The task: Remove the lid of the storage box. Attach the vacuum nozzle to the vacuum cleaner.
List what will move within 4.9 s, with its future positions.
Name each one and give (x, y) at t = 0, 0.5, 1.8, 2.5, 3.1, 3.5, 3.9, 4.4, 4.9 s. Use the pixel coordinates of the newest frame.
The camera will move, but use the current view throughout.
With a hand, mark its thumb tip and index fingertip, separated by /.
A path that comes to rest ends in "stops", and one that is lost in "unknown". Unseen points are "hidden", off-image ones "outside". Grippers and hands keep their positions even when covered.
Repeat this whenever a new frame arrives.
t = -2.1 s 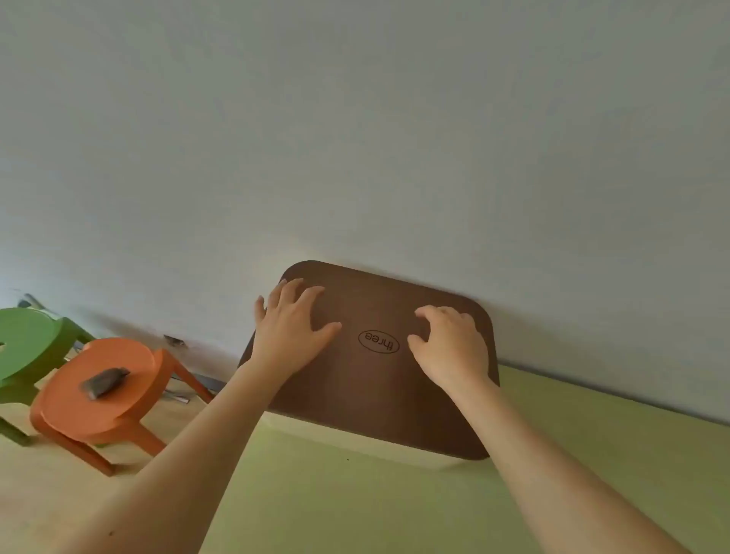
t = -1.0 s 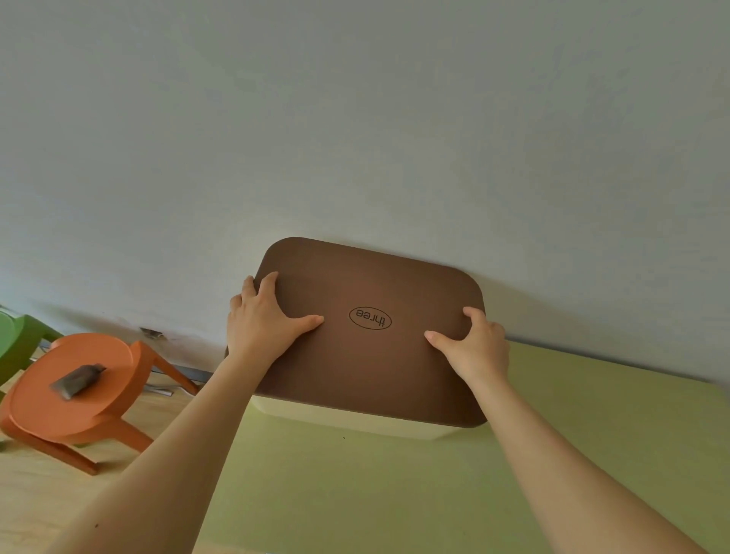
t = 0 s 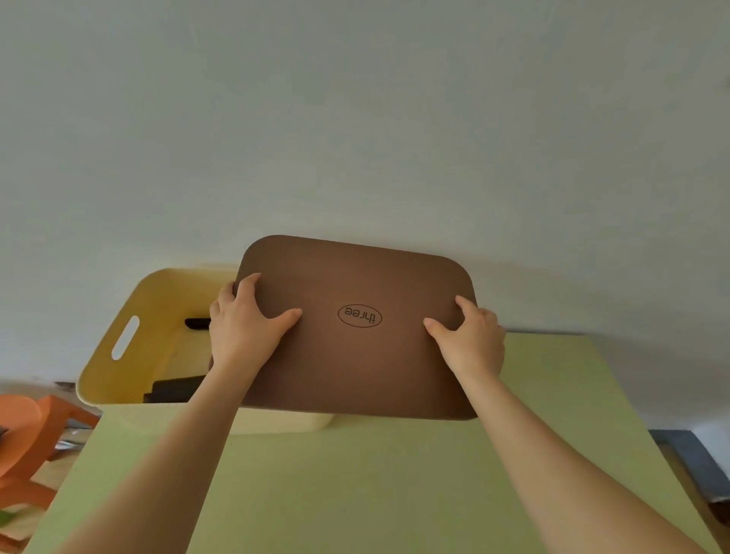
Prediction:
brown storage box lid: (356, 324) (478, 355) (473, 407) (452, 401) stops
black handheld vacuum cleaner: (177, 390) (177, 390) (177, 390) (177, 390) (177, 390) (259, 410) (268, 358) (298, 337) (296, 334)
black vacuum crevice nozzle: (198, 323) (198, 323) (198, 323) (198, 323) (198, 323) (198, 323) (198, 323) (223, 321) (224, 338)
left hand: (298, 306)/(257, 271) (415, 330)/(386, 302) (434, 376)/(417, 342) (280, 339)/(274, 311) (174, 353)/(193, 335) (142, 325)/(158, 323) (166, 313)/(178, 309) (208, 328)/(224, 312) (207, 337)/(211, 331)
right hand: (430, 316)/(461, 295) (547, 345)/(572, 327) (488, 367)/(490, 343) (310, 328)/(301, 315) (277, 363)/(263, 336) (267, 373)/(265, 373) (272, 343)/(269, 337) (301, 323)/(303, 317) (302, 321)/(302, 312)

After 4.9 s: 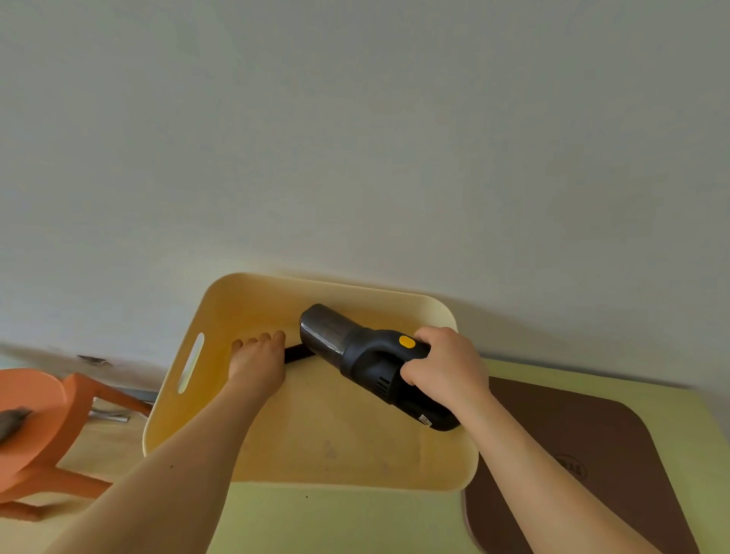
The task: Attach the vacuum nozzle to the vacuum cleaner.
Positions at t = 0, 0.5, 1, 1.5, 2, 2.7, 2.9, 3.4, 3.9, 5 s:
black handheld vacuum cleaner: (374, 359) (412, 349) (477, 387) (508, 404) (511, 413) (507, 419) (499, 415) (493, 400) (494, 395) outside
black vacuum crevice nozzle: (291, 354) (309, 345) (343, 351) (346, 356) (297, 347) (301, 330) (301, 322) (308, 318) (309, 303) outside
left hand: (275, 355)/(277, 345) (304, 347)/(304, 330) (327, 322)/(313, 319) (341, 350)/(334, 338) (302, 349)/(270, 340) (299, 337)/(285, 325) (302, 326)/(276, 316) (319, 324)/(309, 315) (354, 313)/(360, 311) outside
right hand: (419, 372)/(415, 357) (458, 357)/(451, 341) (543, 379)/(522, 362) (566, 401)/(548, 382) (576, 403)/(551, 381) (574, 412)/(550, 393) (563, 411)/(543, 394) (564, 388)/(537, 369) (564, 387)/(547, 372) outside

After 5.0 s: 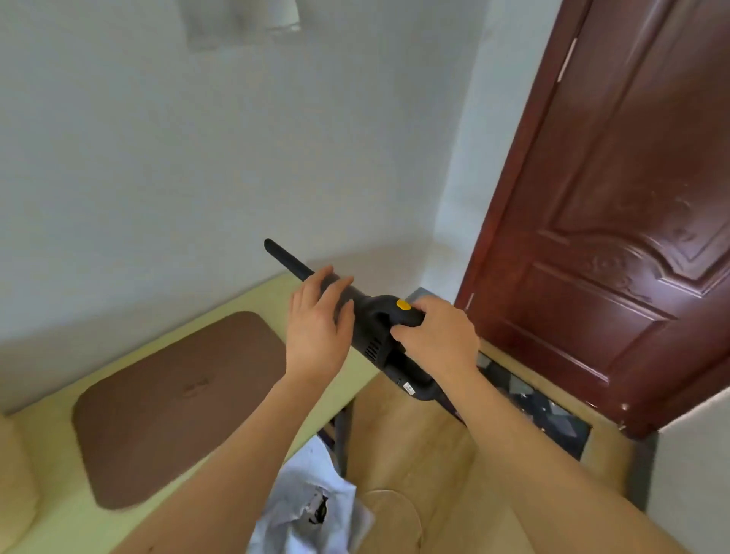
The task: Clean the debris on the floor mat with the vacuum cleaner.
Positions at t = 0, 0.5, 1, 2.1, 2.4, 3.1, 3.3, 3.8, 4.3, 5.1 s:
black handheld vacuum cleaner: (374, 327) (563, 353) (594, 329) (565, 399) (566, 410) (567, 413) (565, 413) (566, 414) (578, 421) (590, 428)
black vacuum crevice nozzle: (290, 262) (535, 301) (576, 289) (561, 376) (563, 388) (560, 394) (559, 395) (560, 397) (572, 404) (580, 412)
left hand: (345, 303)/(347, 281) (534, 337)/(542, 322) (573, 315)/(583, 308) (543, 390)/(546, 379) (548, 399)/(551, 392) (552, 391)/(555, 387) (548, 388)/(550, 384) (550, 388)/(552, 384) (554, 391)/(557, 387) (556, 400)/(558, 397)
right hand: (398, 323)/(402, 317) (577, 361)/(576, 329) (612, 337)/(609, 319) (572, 405)/(575, 394) (574, 414)/(579, 404) (578, 412)/(580, 405) (577, 411)/(579, 405) (578, 412)/(580, 406) (593, 420)/(594, 414) (605, 424)/(605, 419)

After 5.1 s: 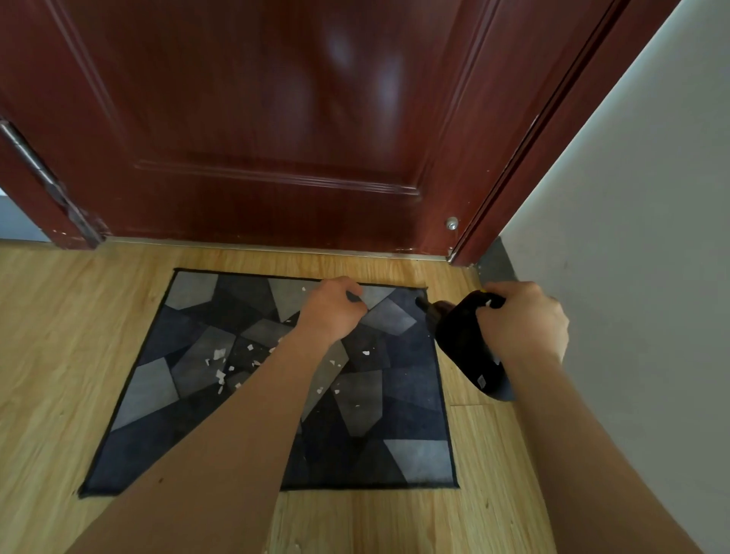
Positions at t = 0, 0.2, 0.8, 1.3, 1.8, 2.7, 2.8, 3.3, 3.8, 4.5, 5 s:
black handheld vacuum cleaner: (464, 335) (470, 342) (482, 358) (462, 346) (405, 345) (347, 342) (345, 341) (334, 327) (305, 351) (242, 365) (240, 363)
black vacuum crevice nozzle: (424, 306) (428, 310) (433, 332) (424, 313) (355, 320) (298, 319) (298, 316) (290, 298) (253, 330) (184, 349) (182, 348)
left hand: (360, 301)/(360, 288) (365, 305)/(365, 292) (368, 308)/(369, 296) (368, 318)/(369, 303) (301, 308)/(307, 286) (257, 311)/(271, 287) (257, 311)/(271, 287) (242, 308)/(256, 288) (192, 324)/(211, 299) (153, 333)/(177, 306) (164, 333)/(190, 306)
right hand: (494, 308)/(482, 288) (495, 314)/(485, 289) (510, 319)/(499, 298) (491, 319)/(475, 299) (425, 312)/(418, 282) (361, 305)/(358, 274) (361, 305)/(356, 274) (346, 296)/(341, 269) (323, 314)/(311, 293) (255, 332)/(240, 302) (253, 328)/(241, 295)

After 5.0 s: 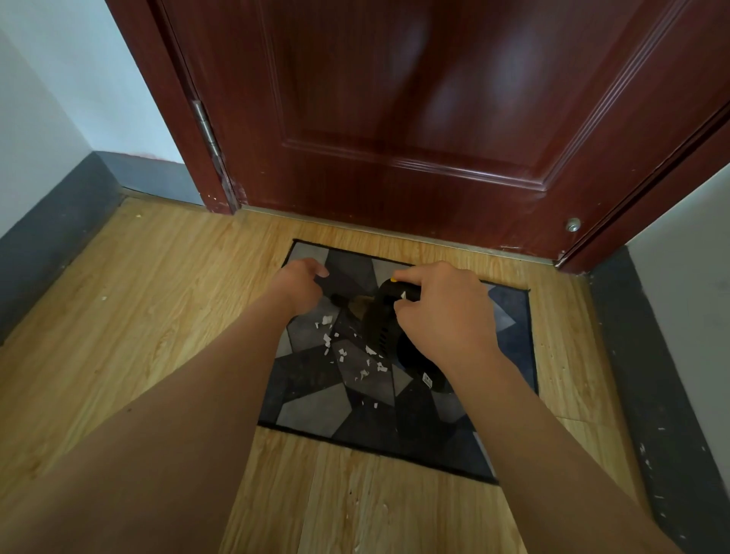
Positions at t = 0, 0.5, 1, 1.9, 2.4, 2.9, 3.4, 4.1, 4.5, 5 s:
black handheld vacuum cleaner: (386, 323) (436, 325) (519, 358) (520, 352) (539, 371) (558, 387) (547, 393) (512, 384) (513, 383) (478, 367)
black vacuum crevice nozzle: (340, 302) (383, 303) (457, 327) (463, 313) (485, 320) (506, 339) (494, 348) (455, 341) (459, 344) (426, 331)
gray geometric floor mat: (384, 356) (384, 356) (384, 356) (382, 342) (388, 328) stops
left hand: (304, 290)/(322, 271) (330, 288)/(349, 271) (400, 308)/(415, 289) (403, 449)/(430, 389) (424, 371)/(431, 323) (447, 343)/(452, 301) (425, 331)/(434, 290) (394, 327)/(401, 287) (392, 327)/(397, 287) (382, 325)/(386, 285)
right hand: (403, 294)/(391, 264) (454, 296)/(442, 266) (545, 328)/(524, 306) (552, 328)/(535, 297) (570, 361)/(558, 324) (594, 376)/(569, 349) (577, 377)/(553, 350) (540, 369)/(522, 330) (544, 370)/(523, 339) (503, 349)/(485, 317)

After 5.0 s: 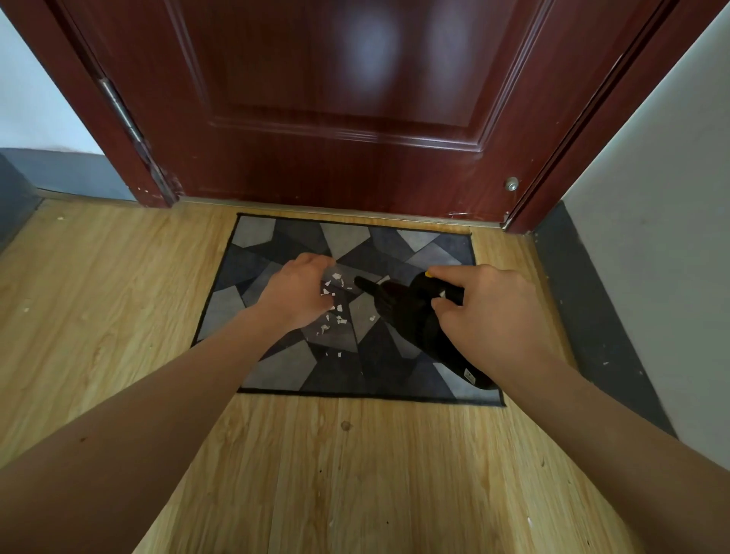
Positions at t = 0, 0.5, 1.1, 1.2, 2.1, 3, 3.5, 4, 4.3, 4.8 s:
black handheld vacuum cleaner: (420, 314) (399, 310) (367, 307) (358, 305) (382, 318) (390, 306) (394, 304) (387, 307) (372, 304) (333, 314)
black vacuum crevice nozzle: (366, 286) (346, 284) (311, 283) (303, 283) (319, 297) (336, 286) (340, 282) (330, 289) (310, 283) (271, 297)
left hand: (331, 294)/(331, 255) (317, 294)/(320, 254) (299, 294)/(301, 255) (298, 294)/(300, 255) (296, 294)/(295, 255) (283, 298)/(280, 261) (284, 297)/(280, 256) (284, 298)/(280, 257) (282, 298)/(278, 259) (261, 300)/(259, 262)
right hand: (441, 293)/(422, 265) (417, 286)/(401, 260) (382, 281)/(367, 252) (377, 280)/(363, 251) (398, 287)/(381, 258) (407, 274)/(391, 247) (412, 273)/(392, 246) (406, 272)/(389, 247) (392, 270)/(377, 241) (346, 284)/(329, 258)

